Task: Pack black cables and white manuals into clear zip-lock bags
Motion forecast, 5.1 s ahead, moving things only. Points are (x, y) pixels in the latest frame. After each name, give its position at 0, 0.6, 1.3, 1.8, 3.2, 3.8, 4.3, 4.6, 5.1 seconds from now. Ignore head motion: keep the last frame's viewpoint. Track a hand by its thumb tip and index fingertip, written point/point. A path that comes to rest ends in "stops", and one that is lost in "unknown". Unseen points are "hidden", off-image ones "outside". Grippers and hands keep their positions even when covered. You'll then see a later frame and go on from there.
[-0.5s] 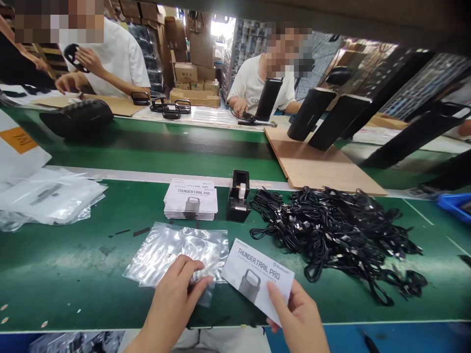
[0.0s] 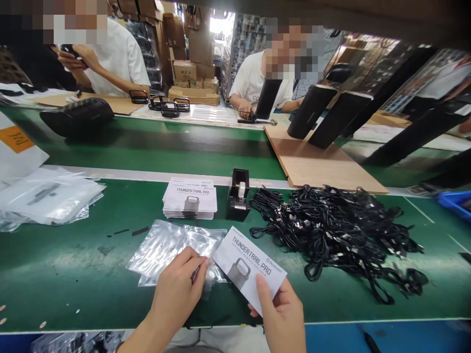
white Thunder Trail Pro manual: (249, 270) (247, 278) (229, 293) (227, 285) (166, 265) (170, 267) (171, 265) (173, 264) (180, 261)
clear zip-lock bag: (182, 257) (182, 257) (182, 263) (182, 260) (170, 261) (173, 262) (172, 260) (176, 260) (180, 258)
coiled black cable: hidden hidden hidden hidden (225, 242) (228, 248) (227, 251) (216, 251) (235, 251)
left hand: (206, 261)/(208, 268) (209, 265)/(212, 269) (213, 278)/(211, 275) (207, 271)/(208, 276) (204, 259)/(202, 270) (201, 259)/(200, 269) (197, 260)/(196, 273) (201, 264)/(200, 276) (194, 260)/(192, 272)
right hand: (258, 272)/(256, 270) (256, 284)/(253, 282) (245, 297)/(237, 285) unknown

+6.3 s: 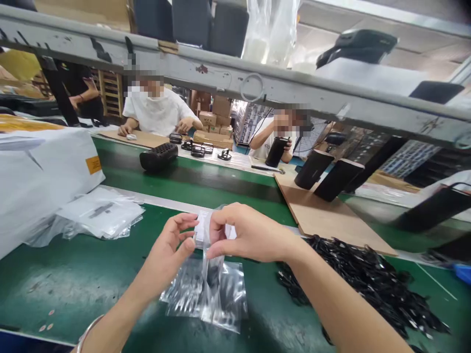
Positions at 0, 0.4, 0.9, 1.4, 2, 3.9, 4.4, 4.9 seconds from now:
white Thunder Trail Pro manual: (212, 263) (211, 264) (207, 275) (216, 278) (222, 269) hidden hidden hidden
clear zip-lock bag: (211, 257) (208, 268) (207, 271) (215, 276) (219, 270) hidden hidden hidden
coiled black cable: (213, 291) (191, 287) (194, 286) (209, 286) (214, 283) hidden hidden hidden
white Thunder Trail Pro manual: hidden hidden hidden hidden (219, 228) (216, 227) (236, 287) (270, 297)
clear zip-lock bag: hidden hidden hidden hidden hidden (232, 295) (232, 295) (227, 282)
left hand: (197, 233)/(199, 221) (205, 260)/(205, 259) (199, 246)/(203, 252) (204, 254)/(207, 257) (217, 256)/(206, 271) unknown
right hand: (205, 259)/(218, 249) (219, 264)/(228, 255) (220, 263)/(219, 260) (236, 257)/(224, 257) (263, 238)/(264, 246) (223, 234)/(222, 237) (250, 287)/(243, 274) (284, 300)/(273, 291)

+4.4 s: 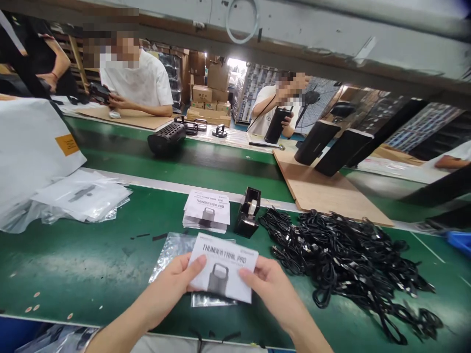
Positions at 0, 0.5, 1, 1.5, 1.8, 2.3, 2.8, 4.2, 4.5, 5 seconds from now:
white Thunder Trail Pro manual: (222, 268) (261, 273) (258, 276) (238, 279) (237, 277) (248, 279) (240, 280) (199, 258) (199, 260) (205, 262)
clear zip-lock bag: (210, 294) (213, 263) (208, 264) (185, 266) (178, 267) (178, 264) (181, 265) (198, 264) stops
coiled black cable: hidden hidden hidden hidden hidden hidden hidden (274, 216) (279, 241) (225, 274)
left hand: (206, 255)/(215, 254) (202, 263)/(196, 254) (202, 261)/(203, 270) (164, 268)/(162, 255) (187, 264)/(184, 251) (207, 270)/(202, 280) (205, 271)/(206, 279) (223, 268)/(218, 279) (223, 268)/(218, 279) (224, 272)/(223, 283)
right hand: (238, 267)/(232, 253) (275, 276)/(265, 267) (272, 276)/(263, 268) (253, 279)/(250, 288) (253, 280)/(248, 286) (259, 280)/(253, 276) (251, 281)/(246, 277) (274, 227)/(270, 228) (269, 242)/(269, 238) (236, 279)/(233, 285)

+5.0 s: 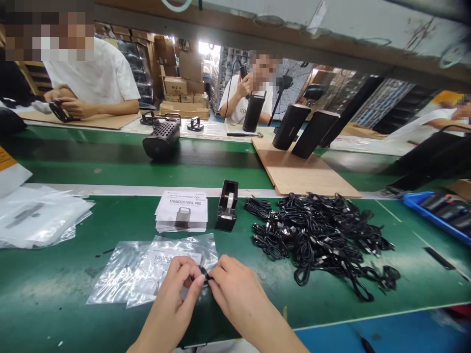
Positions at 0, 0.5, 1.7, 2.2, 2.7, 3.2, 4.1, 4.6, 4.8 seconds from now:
white Thunder Trail Pro manual: (175, 270) (168, 267) (187, 272) (190, 269) (188, 265) (184, 260) hidden hidden hidden
clear zip-lock bag: (174, 270) (167, 265) (183, 268) (186, 271) (185, 268) (182, 263) hidden hidden hidden
coiled black cable: (204, 275) hidden (168, 278) (168, 285) (169, 283) (166, 279) hidden hidden hidden
white Thunder Trail Pro manual: hidden hidden (177, 209) (177, 209) (177, 209) (177, 209) (176, 208) (124, 299) (170, 299)
left hand: (200, 274)/(201, 285) (168, 241)/(174, 250) (178, 250)/(182, 246) (185, 249)/(188, 247) (184, 246)/(185, 256) (177, 245)/(179, 251) unknown
right hand: (215, 278)/(213, 284) (178, 271)/(175, 260) (208, 244)/(201, 252) (221, 247)/(201, 255) (226, 207)/(226, 214) (223, 236)/(222, 244) (181, 232)/(179, 215) (149, 300)/(138, 289) (197, 297)/(198, 281)

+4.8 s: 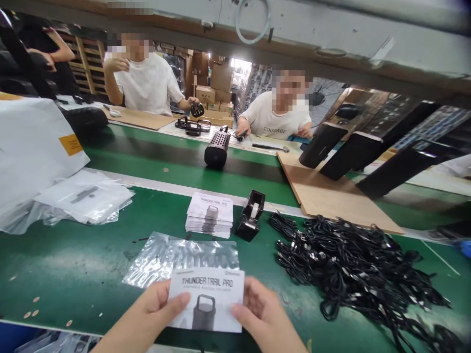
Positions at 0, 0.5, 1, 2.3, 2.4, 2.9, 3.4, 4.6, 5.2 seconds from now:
white Thunder Trail Pro manual: (206, 299) (266, 288) (243, 279) (206, 274) (205, 274) (208, 273) (212, 271) (238, 330) (216, 264)
clear zip-lock bag: (180, 259) (187, 265) (184, 267) (210, 270) (209, 269) (210, 269) (216, 269) outside (222, 269)
coiled black cable: hidden hidden hidden hidden hidden (297, 255) (231, 281) (217, 326) (213, 271)
left hand: (195, 291)/(205, 290) (212, 268)/(207, 278) (207, 268)/(205, 283) (216, 282)/(212, 289) (216, 280)/(211, 288) (224, 276)/(216, 287) (223, 273)/(220, 283) (223, 277)/(224, 277) (210, 244)/(214, 246)
right hand: (228, 304)/(225, 287) (284, 297)/(274, 294) (253, 288)/(247, 286) (217, 285)/(221, 298) (222, 284)/(223, 295) (297, 250)/(298, 250) (235, 283)/(230, 285) (263, 307)/(259, 321) (243, 247)/(233, 249)

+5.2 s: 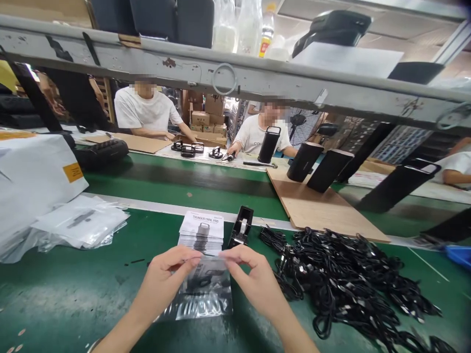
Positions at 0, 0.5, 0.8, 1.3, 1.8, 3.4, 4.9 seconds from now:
white Thunder Trail Pro manual: (202, 277) (206, 275) (207, 272) (203, 284) (201, 287) hidden hidden
clear zip-lock bag: (202, 276) (204, 274) (205, 274) (200, 287) (198, 290) hidden hidden
coiled black cable: (200, 284) (202, 283) (200, 285) (194, 301) (190, 306) hidden hidden
left hand: (198, 258)/(202, 261) (206, 254)/(205, 263) (204, 260)/(204, 257) (201, 261)/(200, 265) (198, 263)/(198, 271) unknown
right hand: (228, 260)/(219, 262) (230, 260)/(220, 253) (225, 259)/(222, 255) (244, 228)/(237, 237) (250, 245)/(250, 257) unknown

